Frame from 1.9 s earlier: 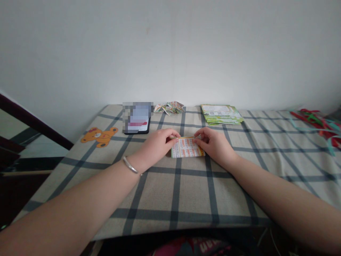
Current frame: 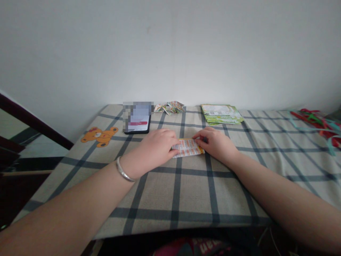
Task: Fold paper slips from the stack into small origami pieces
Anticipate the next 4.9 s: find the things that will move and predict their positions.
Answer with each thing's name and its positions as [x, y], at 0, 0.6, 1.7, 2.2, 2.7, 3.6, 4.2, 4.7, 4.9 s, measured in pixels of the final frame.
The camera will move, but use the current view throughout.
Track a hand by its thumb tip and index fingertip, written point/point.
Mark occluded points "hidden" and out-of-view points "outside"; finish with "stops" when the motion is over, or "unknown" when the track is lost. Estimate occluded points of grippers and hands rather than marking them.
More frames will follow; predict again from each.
left hand: [179, 149]/[178, 146] [176, 155]/[181, 145] [175, 156]/[181, 145] [174, 158]/[181, 146] [173, 158]/[180, 145] [180, 158]/[184, 150] [184, 158]/[182, 156] [181, 146]/[180, 150] [183, 149]/[183, 152]
right hand: [197, 140]/[194, 140] [195, 150]/[191, 149] [189, 162]/[181, 160] [198, 159]/[190, 162] [208, 156]/[201, 163] [200, 157]/[194, 153] [197, 155]/[196, 156] [194, 150]/[195, 151] [194, 151]/[194, 153]

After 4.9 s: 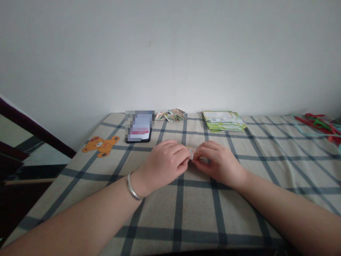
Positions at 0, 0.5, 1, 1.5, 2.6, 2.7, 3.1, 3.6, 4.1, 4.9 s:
left hand: [185, 158]/[186, 161] [183, 158]/[184, 162] [175, 151]/[177, 154] [178, 154]/[179, 151] [182, 159]/[180, 160] [182, 158]/[179, 160] [184, 161]/[182, 162] [181, 161]/[181, 160] [180, 159]/[181, 159] [179, 162]/[185, 162]
right hand: [196, 160]/[197, 163] [197, 162]/[197, 165] [203, 158]/[202, 160] [205, 155]/[204, 157] [205, 163]/[203, 164] [205, 163]/[203, 164] [204, 162]/[197, 162] [205, 167]/[198, 168] [202, 170]/[196, 172] [200, 163]/[199, 162]

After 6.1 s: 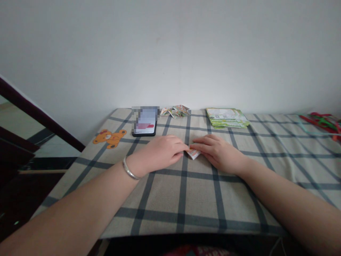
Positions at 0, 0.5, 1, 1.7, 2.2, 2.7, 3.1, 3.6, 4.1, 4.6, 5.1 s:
colorful printed paper slip: [194, 152] [195, 148] [199, 149] stops
left hand: [182, 154]/[188, 152] [182, 156]/[191, 152] [186, 162]/[195, 158] [186, 159]/[193, 158] [187, 158]/[191, 158] [186, 153]/[191, 151] [187, 158]/[192, 156] [186, 158]/[192, 156] [186, 152]/[189, 154] [186, 153]/[192, 153] [188, 155]/[192, 154]
right hand: [201, 152]/[190, 148] [200, 150]/[194, 138] [203, 147]/[200, 145] [200, 157]/[196, 148] [200, 158]/[194, 144] [198, 158]/[196, 149] [198, 158]/[195, 143] [202, 157]/[198, 147] [200, 156]/[193, 145] stops

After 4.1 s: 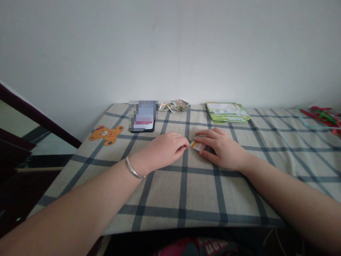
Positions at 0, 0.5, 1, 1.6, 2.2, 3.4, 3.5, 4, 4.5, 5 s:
left hand: [186, 148]/[189, 149] [186, 149]/[192, 149] [187, 151]/[192, 150] [187, 154]/[192, 150] [188, 154]/[192, 150] [191, 156]/[196, 147] stops
right hand: [200, 152]/[193, 141] [201, 151]/[192, 141] [200, 151]/[192, 139] [202, 151]/[197, 136] [201, 151]/[196, 135] [202, 150]/[203, 131] [203, 150]/[204, 132] [203, 150]/[199, 136] stops

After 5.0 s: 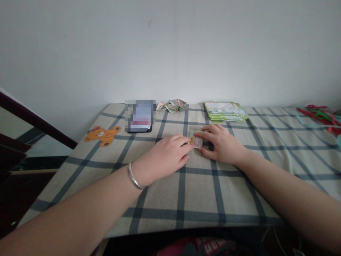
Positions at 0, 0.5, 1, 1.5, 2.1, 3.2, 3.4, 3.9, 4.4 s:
left hand: [188, 155]/[193, 148] [188, 155]/[194, 147] [189, 160]/[194, 147] [188, 160]/[194, 150] [189, 159]/[194, 150] [187, 157]/[195, 149] [186, 156]/[194, 150] [184, 149]/[192, 146] [182, 145]/[188, 135]
right hand: [200, 149]/[195, 135] [199, 150]/[194, 136] [200, 150]/[195, 143] [202, 152]/[198, 153] [203, 153]/[199, 155] [204, 144]/[201, 141] [205, 142]/[203, 140] [205, 139]/[205, 134] [198, 151]/[196, 134]

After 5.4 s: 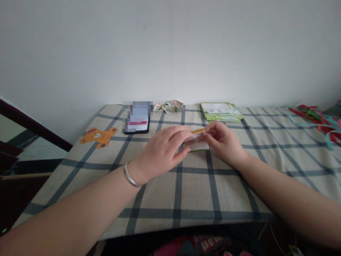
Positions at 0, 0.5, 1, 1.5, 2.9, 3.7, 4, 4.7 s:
colorful printed paper slip: [196, 139] [191, 140] [188, 141] [187, 142] [190, 141] [192, 146] [191, 141] [190, 144]
left hand: [188, 148]/[193, 136] [183, 144]/[190, 132] [183, 140]/[180, 147] [182, 138]/[188, 134] [185, 141]/[191, 140] [185, 141]/[188, 142] [183, 136]/[186, 136] [185, 139]/[186, 143]
right hand: [203, 135]/[205, 134] [205, 139]/[196, 138] [197, 144]/[195, 143] [195, 142]/[197, 142] [198, 140]/[198, 141] [197, 141]/[201, 143] [195, 140]/[198, 142] [194, 142]/[200, 145]

